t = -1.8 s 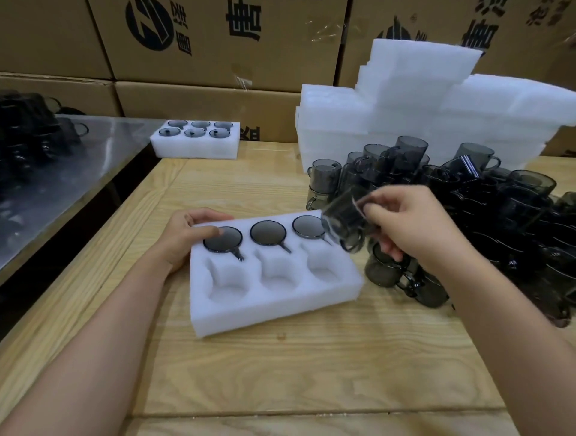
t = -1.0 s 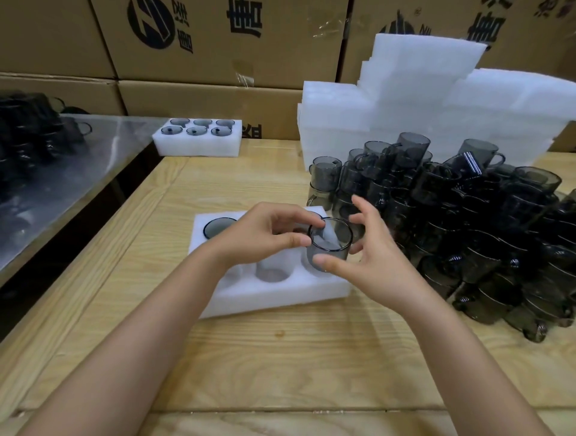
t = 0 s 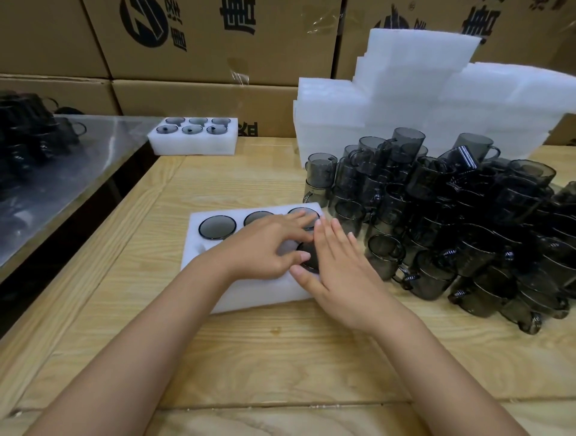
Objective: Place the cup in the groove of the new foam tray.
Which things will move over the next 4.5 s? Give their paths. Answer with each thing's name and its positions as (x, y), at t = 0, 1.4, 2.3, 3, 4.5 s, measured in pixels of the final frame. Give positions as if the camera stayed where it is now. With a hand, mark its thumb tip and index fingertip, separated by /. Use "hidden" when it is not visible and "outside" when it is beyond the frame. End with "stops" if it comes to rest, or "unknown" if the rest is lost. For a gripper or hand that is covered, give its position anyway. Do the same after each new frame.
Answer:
white foam tray: (258, 260) (258, 260) (258, 260) (258, 260) (274, 263)
smoky glass cup: (312, 255) hidden (329, 264) stops
smoky glass cup: (383, 257) (297, 240) (272, 259) (272, 265) (281, 267)
smoky glass cup: (428, 276) (428, 276) (428, 276) (428, 276) (407, 284)
left hand: (308, 251)/(326, 234) (290, 241)/(303, 198) (260, 237)/(261, 241) (270, 266)/(275, 213) (212, 228)/(225, 203)
right hand: (296, 267)/(317, 216) (282, 257)/(319, 255) (266, 277)/(259, 237) (238, 310)/(264, 234) (402, 285)/(405, 271)

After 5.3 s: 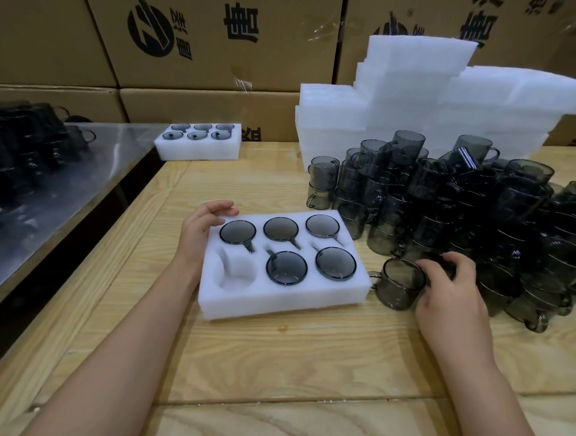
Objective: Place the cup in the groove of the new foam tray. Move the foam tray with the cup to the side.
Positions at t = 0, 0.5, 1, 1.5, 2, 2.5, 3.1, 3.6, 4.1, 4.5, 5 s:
white foam tray: (281, 261) (281, 261) (281, 261) (281, 261) (281, 261) (281, 261) (281, 261) (281, 261) (279, 261) (241, 245) (195, 177)
smoky glass cup: (336, 263) (336, 263) (336, 263) (336, 263) (336, 263) (336, 263) (336, 263) (336, 263) (304, 253) (284, 247) (226, 178)
smoky glass cup: (286, 268) (286, 268) (286, 268) (286, 268) (286, 268) (286, 268) (286, 268) (286, 268) (286, 269) (244, 252) (193, 179)
smoky glass cup: (436, 267) (435, 269) (442, 263) (324, 217) (242, 242) (234, 253) (234, 269) (241, 279) (204, 237) (180, 209) (155, 181)
left hand: (222, 225)/(232, 206) (223, 223)/(232, 206) (222, 223)/(233, 206) (220, 206)/(230, 202) (221, 217)/(238, 222) (218, 243)/(227, 239) (223, 183)/(243, 191) (244, 221)/(234, 205) (274, 215)/(262, 194) (248, 289)/(258, 223) (192, 195)/(200, 160)
right hand: (432, 296)/(422, 265) (436, 281)/(445, 278) (454, 258)/(462, 264) (336, 208)/(341, 219) (217, 225)/(249, 214) (198, 266)/(223, 225) (202, 287)/(234, 252) (257, 241)/(263, 216) (299, 245)/(308, 229) (287, 225)/(271, 214) (249, 255)/(249, 229)

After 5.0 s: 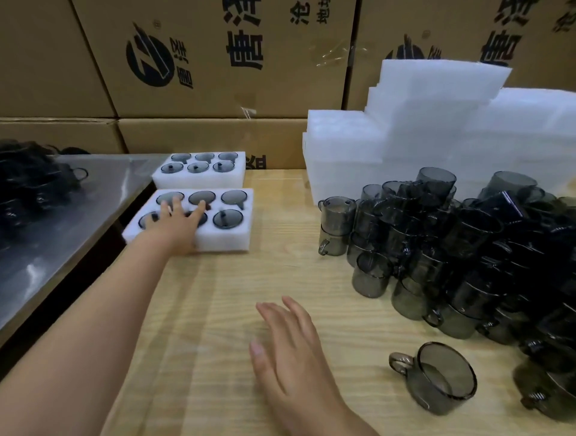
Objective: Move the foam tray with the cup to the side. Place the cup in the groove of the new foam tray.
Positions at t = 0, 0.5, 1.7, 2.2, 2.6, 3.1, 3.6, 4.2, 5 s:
white foam tray: (193, 218) (186, 197) hidden (180, 207) stops
white foam tray: (346, 128) (346, 128) (225, 185) (239, 324) (252, 328) (333, 369) (335, 376) (345, 391) (345, 391)
smoky glass cup: (228, 218) (213, 198) hidden (213, 201) stops
smoky glass cup: (192, 218) (184, 198) hidden (179, 203) stops
smoky glass cup: (151, 220) (150, 195) hidden (146, 204) stops
smoky glass cup: (439, 378) (439, 378) (439, 378) (435, 376) (430, 372) (472, 350) (346, 275) (253, 271) (280, 325)
left hand: (189, 239)/(200, 199) (177, 218)/(185, 187) (306, 180)/(294, 187) (300, 251)/(282, 238) (252, 293)/(258, 264) (327, 331)/(330, 303) (252, 275)/(279, 272) (260, 304)/(270, 267) (262, 310)/(290, 295)
right hand: (252, 343)/(252, 298) (244, 349)/(248, 328) (275, 342)/(269, 338) (418, 375)/(412, 340) (410, 382)/(402, 335) (454, 344)/(477, 305) (335, 296)/(335, 243) (248, 284)/(247, 249) (262, 342)/(258, 289)

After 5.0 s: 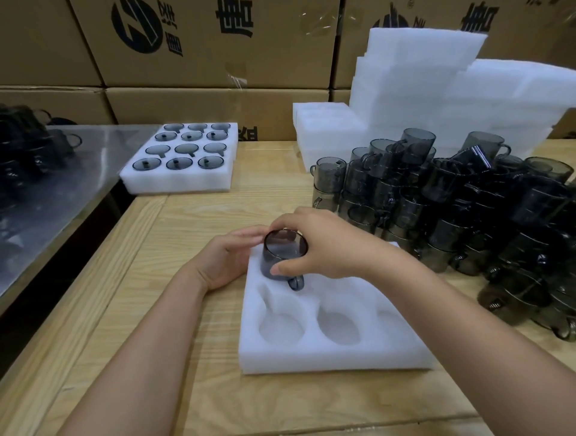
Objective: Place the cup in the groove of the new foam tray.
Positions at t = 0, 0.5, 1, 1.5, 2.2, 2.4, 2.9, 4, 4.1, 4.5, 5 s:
white foam tray: (333, 306) (333, 306) (333, 306) (333, 306) (378, 308) stops
smoky glass cup: (284, 254) (278, 264) (293, 271) (293, 271) (312, 270) stops
smoky glass cup: (510, 298) (510, 298) (510, 298) (508, 295) (487, 295) (495, 293) (363, 249) (365, 269) (366, 269) (361, 262) (361, 262)
smoky glass cup: hidden hidden (446, 181) (446, 181) (446, 181) (446, 181) (446, 181) (446, 181) (446, 181) (450, 176) (438, 191)
left hand: (267, 243)/(289, 236) (281, 259)/(290, 223) (275, 254)/(287, 229) (296, 258)/(306, 247) (303, 255)/(316, 245) (302, 250)/(314, 242) (306, 251)/(317, 242) (398, 285)/(370, 229) (399, 285)/(372, 229) (350, 218)/(340, 203) (354, 244)/(342, 258)
right hand: (268, 269)/(262, 229) (276, 259)/(259, 234) (300, 249)/(298, 230) (488, 304)/(505, 284) (469, 302)/(484, 310) (486, 287)/(498, 300) (364, 253)/(381, 258) (366, 271)/(359, 227) (366, 272)/(361, 227) (447, 175)/(460, 150) (435, 194)/(447, 195)

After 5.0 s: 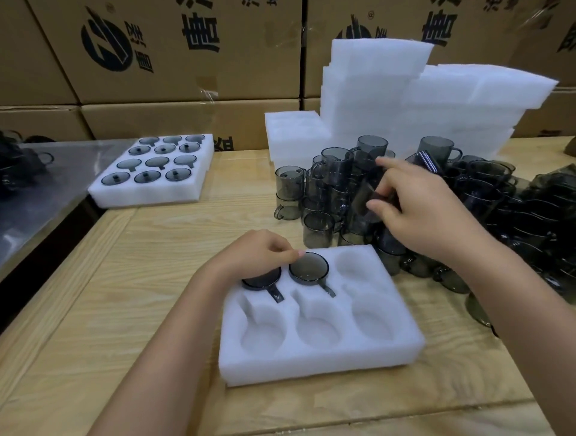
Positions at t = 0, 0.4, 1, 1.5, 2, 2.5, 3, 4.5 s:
smoky glass cup: (373, 198) (359, 252) (360, 269) (355, 265) stops
smoky glass cup: (336, 165) (336, 165) (336, 165) (336, 165) (334, 163) (261, 291) (252, 314) (254, 331)
left hand: (303, 251)/(294, 264) (305, 253)/(293, 268) (363, 273)/(356, 242) (268, 225)/(276, 205) (241, 260)/(256, 245) (243, 273)/(259, 254) (244, 270)/(258, 255) (231, 224)/(249, 229)
right hand: (370, 201)/(379, 202) (349, 258)/(341, 223) (338, 292)/(344, 237) (350, 187)/(338, 167) (332, 166)/(345, 169) (248, 295)/(256, 243) (228, 351)/(252, 315) (238, 280)/(239, 251)

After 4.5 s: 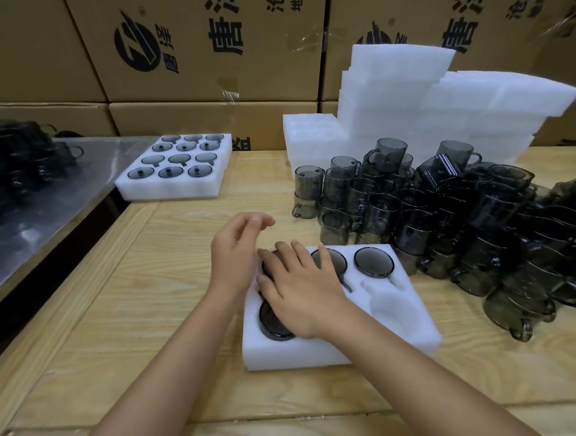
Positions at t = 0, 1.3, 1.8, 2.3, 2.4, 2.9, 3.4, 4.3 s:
white foam tray: (336, 305) (336, 305) (336, 305) (336, 305) (336, 305) (336, 305) (336, 305) (308, 298)
smoky glass cup: (275, 265) (275, 265) (275, 265) hidden hidden hidden hidden (261, 260)
smoky glass cup: (329, 262) (329, 262) (329, 262) (329, 262) (329, 262) (329, 262) (319, 261) (302, 259)
smoky glass cup: (373, 262) (373, 262) (373, 262) (373, 262) (373, 262) (373, 262) (373, 262) (356, 257)
smoky glass cup: (277, 318) (285, 318) (285, 318) (285, 318) (285, 318) (285, 318) (285, 318) (256, 309)
smoky glass cup: (362, 197) (375, 210) (369, 200) (348, 272) (346, 288) (340, 310) (334, 319) (309, 309)
left hand: (255, 217)/(273, 223) (273, 256)/(282, 247) (270, 246)/(278, 235) (338, 272)/(347, 223) (334, 293)/(350, 238) (326, 228)/(342, 248) (379, 276)/(388, 261) (251, 261)/(268, 239)
right hand: (261, 272)/(261, 245) (370, 209)/(372, 215) (378, 213)/(375, 214) (361, 287)/(343, 248) (355, 301)/(335, 250) (339, 328)/(309, 279) (314, 285)/(307, 234) (281, 261)/(291, 233)

